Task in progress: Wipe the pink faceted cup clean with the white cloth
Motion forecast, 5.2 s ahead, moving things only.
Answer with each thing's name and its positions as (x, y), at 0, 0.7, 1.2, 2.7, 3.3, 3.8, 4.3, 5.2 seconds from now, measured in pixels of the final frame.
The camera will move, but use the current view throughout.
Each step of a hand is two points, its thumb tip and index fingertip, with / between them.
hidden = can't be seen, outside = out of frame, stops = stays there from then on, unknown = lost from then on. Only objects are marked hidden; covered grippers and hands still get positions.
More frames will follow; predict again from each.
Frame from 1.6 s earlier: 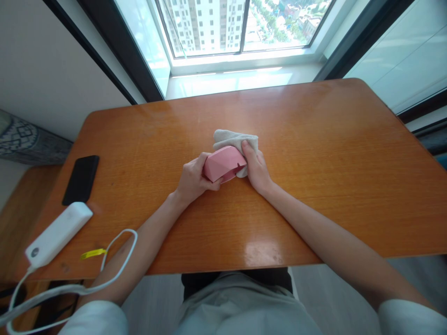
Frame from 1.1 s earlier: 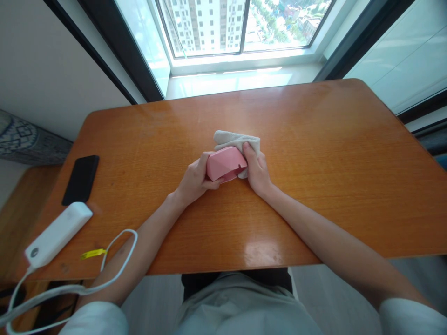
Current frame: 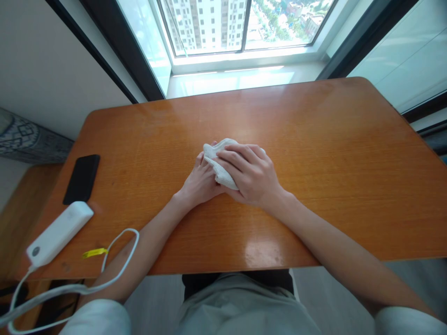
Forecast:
pink faceted cup: hidden hidden (227, 169) hidden (231, 165) (214, 175) (219, 172) (228, 168)
white cloth: (222, 162) (217, 161) (237, 146) (223, 154) (242, 144) (224, 152) (223, 154) (242, 147)
left hand: (231, 180)/(232, 158) (231, 187)/(224, 175) (228, 182)/(221, 144) (226, 173)/(218, 169) (221, 179)/(220, 167) (228, 176)/(218, 169) unknown
right hand: (217, 182)/(208, 164) (212, 187)/(203, 166) (240, 151)/(226, 150) (213, 182)/(204, 159) (255, 136)/(241, 159) (215, 184)/(206, 161) (210, 185)/(199, 162) (248, 157)/(229, 146)

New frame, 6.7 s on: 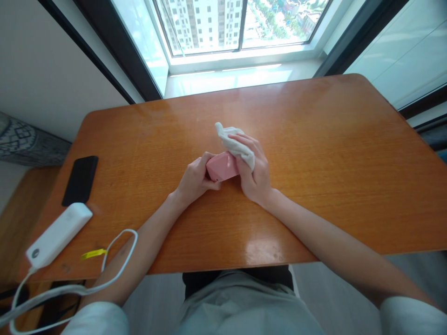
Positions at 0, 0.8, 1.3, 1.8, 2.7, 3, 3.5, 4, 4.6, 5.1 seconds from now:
pink faceted cup: (223, 167) (226, 164) (228, 162) (229, 161) (216, 174) (221, 169) (227, 163) (227, 163) (228, 163) (216, 170)
white cloth: (236, 144) (221, 149) (240, 141) (243, 141) (223, 155) (228, 152) (240, 142) (220, 156) (240, 143) (227, 151)
left hand: (220, 179)/(216, 164) (224, 174)/(214, 168) (220, 177)/(216, 165) (228, 179)/(223, 153) (223, 182)/(219, 164) (228, 180)/(220, 162) (227, 179)/(218, 163) (226, 176)/(220, 166) (225, 177)/(217, 164) (223, 178)/(215, 167)
right hand: (239, 159)/(224, 143) (212, 176)/(203, 151) (247, 139)/(233, 154) (250, 142)/(235, 149) (215, 170)/(209, 152) (226, 161)/(214, 150) (248, 142)/(232, 152) (207, 192)/(192, 173) (248, 138)/(233, 154) (223, 174)/(214, 149)

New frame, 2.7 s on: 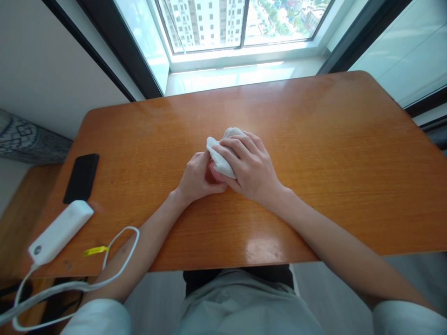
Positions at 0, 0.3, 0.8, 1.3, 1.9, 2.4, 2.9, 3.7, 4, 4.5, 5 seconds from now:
pink faceted cup: (217, 172) (222, 168) (228, 162) (228, 162) (229, 161) (217, 169) (221, 167) (226, 163) (224, 165) (222, 166) (228, 162)
white cloth: (223, 154) (229, 150) (241, 140) (221, 155) (242, 141) (228, 149) (220, 151) (240, 142) (222, 151) (235, 147) (241, 142)
right hand: (216, 169)/(210, 150) (227, 160)/(215, 148) (249, 140)/(233, 150) (207, 191)/(193, 171) (250, 136)/(234, 152) (224, 173)/(215, 147) (210, 184)/(199, 160) (246, 146)/(228, 146) (210, 187)/(198, 163) (234, 160)/(221, 143) (249, 139)/(236, 154)

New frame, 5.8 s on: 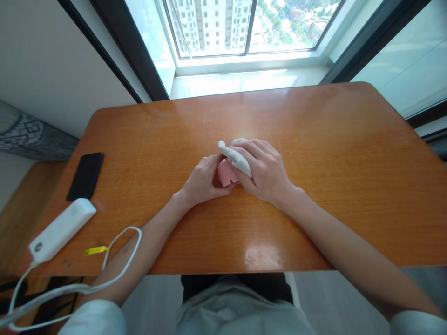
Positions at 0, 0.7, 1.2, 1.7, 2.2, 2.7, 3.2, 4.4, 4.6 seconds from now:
pink faceted cup: (227, 173) (221, 161) (219, 155) (219, 152) (230, 144) (230, 144) (230, 144) (227, 147) (228, 146)
white cloth: (235, 157) (235, 139) (233, 133) (233, 126) (243, 125) (222, 131) (242, 125) (241, 126) (226, 129)
left hand: (231, 184)/(228, 161) (220, 175)/(218, 146) (218, 168)/(215, 147) (235, 154)/(225, 143) (226, 158)/(226, 136) (227, 154)/(223, 145) (225, 159)/(225, 138) (225, 160)/(225, 139) (227, 156)/(223, 151)
right hand: (230, 167)/(221, 152) (238, 144)/(224, 142) (239, 130)/(225, 141) (223, 152)/(214, 127) (253, 117)/(233, 131) (213, 168)/(202, 143) (252, 120)/(237, 136) (246, 130)/(232, 129) (215, 166)/(204, 142)

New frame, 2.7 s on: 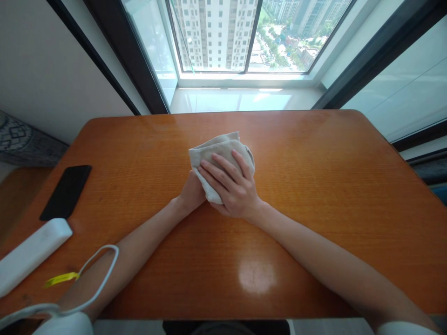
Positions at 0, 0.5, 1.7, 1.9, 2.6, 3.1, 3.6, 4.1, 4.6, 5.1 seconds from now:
white cloth: (219, 158) (240, 150) (239, 152) (223, 156) (241, 151) (222, 158) (241, 148) (243, 151) (241, 157) (223, 163)
left hand: (223, 177)/(220, 166) (221, 182)/(222, 161) (221, 183)/(221, 162) (223, 178)/(219, 172) (220, 183)/(222, 160) (220, 174)/(215, 171) (222, 181)/(222, 160) (226, 182)/(220, 162) (233, 187)/(227, 157) unknown
right hand: (208, 196)/(197, 170) (250, 146)/(234, 159) (244, 158)/(230, 154) (209, 193)/(200, 169) (249, 148)/(235, 159) (205, 193)/(196, 167) (244, 153)/(231, 150) (248, 151)/(234, 155) (239, 163)/(229, 151) (214, 173)/(211, 161)

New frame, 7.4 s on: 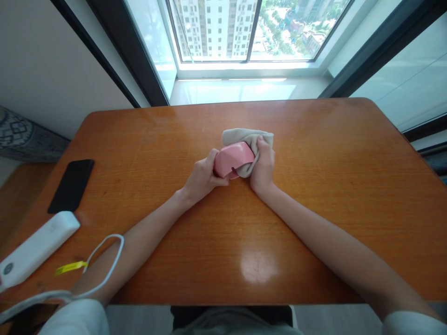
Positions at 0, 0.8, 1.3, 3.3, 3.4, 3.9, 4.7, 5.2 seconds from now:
pink faceted cup: (233, 159) (233, 159) (233, 159) hidden hidden (218, 168) (224, 163) (228, 162)
white cloth: (249, 143) (224, 147) (247, 145) (228, 148) (230, 147) (229, 148) (234, 148) (241, 142)
right hand: (262, 134)/(251, 152) (211, 175)/(202, 158) (258, 135)/(252, 153) (209, 185)/(201, 161) (210, 183)/(203, 159) (216, 174)/(209, 150) (233, 158)/(224, 139) (243, 150)/(230, 137)

